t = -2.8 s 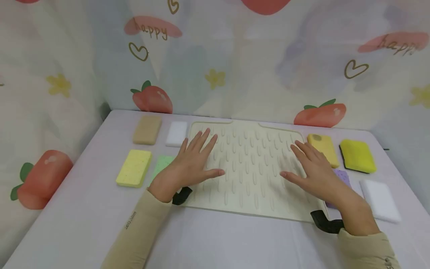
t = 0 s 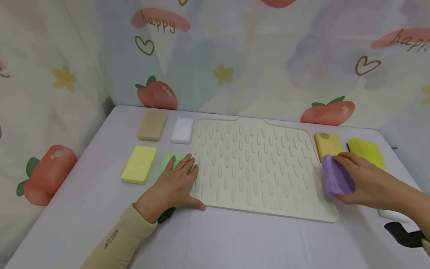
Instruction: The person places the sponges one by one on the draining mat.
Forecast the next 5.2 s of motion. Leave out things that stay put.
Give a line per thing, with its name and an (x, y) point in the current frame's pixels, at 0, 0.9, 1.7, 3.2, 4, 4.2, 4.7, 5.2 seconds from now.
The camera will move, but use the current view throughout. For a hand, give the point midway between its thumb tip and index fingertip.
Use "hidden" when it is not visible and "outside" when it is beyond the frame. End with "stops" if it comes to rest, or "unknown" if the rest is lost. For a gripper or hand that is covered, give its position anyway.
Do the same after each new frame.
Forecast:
purple sponge: (339, 176) (296, 155) (269, 147) (224, 140) (212, 137) (209, 137) stops
right hand: (339, 177) (299, 158) (272, 149) (227, 142) (215, 139) (211, 138) (210, 137) (214, 136)

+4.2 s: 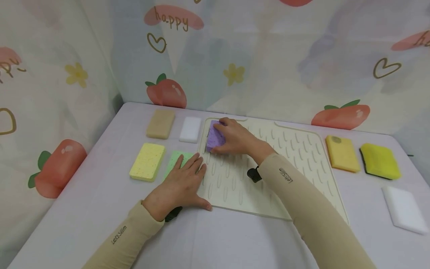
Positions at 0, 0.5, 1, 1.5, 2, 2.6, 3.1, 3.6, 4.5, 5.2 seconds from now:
orange-yellow sponge with dark spot: (343, 154) (343, 154) (343, 154) (343, 154) (343, 154) (343, 154) (343, 154) (344, 153) (341, 148) (319, 143)
right hand: (220, 137) (219, 137) (223, 136) (243, 136) (266, 141) (300, 148) (323, 146) (339, 149) (338, 144) (317, 140)

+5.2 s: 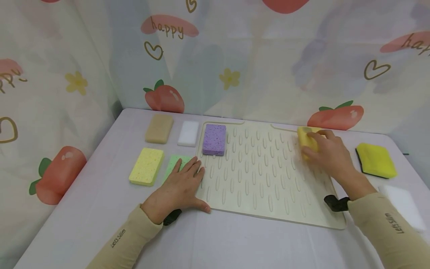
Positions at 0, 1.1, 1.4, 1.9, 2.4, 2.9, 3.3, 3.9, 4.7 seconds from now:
orange-yellow sponge with dark spot: (311, 143) (266, 144) (258, 145) (249, 144) (248, 143) (248, 144) (248, 144) (244, 143) (244, 143)
right hand: (312, 140) (271, 140) (262, 141) (252, 140) (250, 140) (248, 140) (249, 144) (244, 146) (268, 143)

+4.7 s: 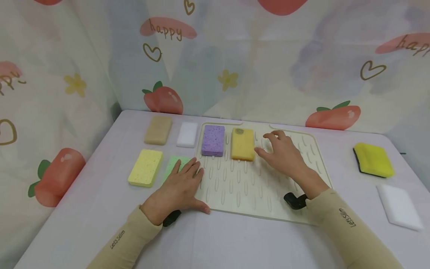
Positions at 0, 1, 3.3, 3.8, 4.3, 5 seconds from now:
white sponge: (400, 206) (400, 206) hidden hidden (382, 193) (362, 181)
right hand: (267, 143) (314, 160) unknown

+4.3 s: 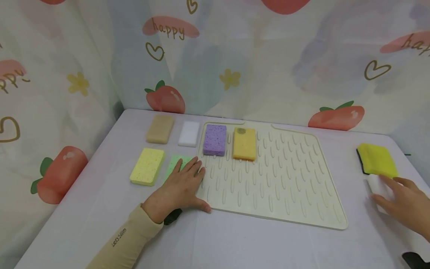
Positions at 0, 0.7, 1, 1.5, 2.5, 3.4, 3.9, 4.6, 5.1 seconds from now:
white sponge: (386, 194) (365, 182) (353, 176) (330, 166) (294, 154) (276, 148) (272, 147) stops
right hand: (386, 188) (366, 177) (350, 170) (328, 161) (294, 149) (275, 143) (272, 141) stops

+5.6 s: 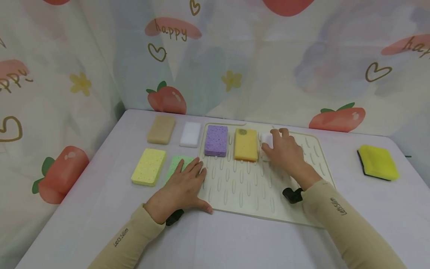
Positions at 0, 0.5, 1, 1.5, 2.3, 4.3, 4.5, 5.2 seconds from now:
bright yellow sponge with dark scouring side: (378, 163) (378, 163) (378, 163) (378, 163) (377, 161) (358, 150) (350, 148) (321, 146)
right hand: (276, 138) (295, 133) (320, 138) (345, 147) (370, 158) (356, 148) (348, 146) (321, 143)

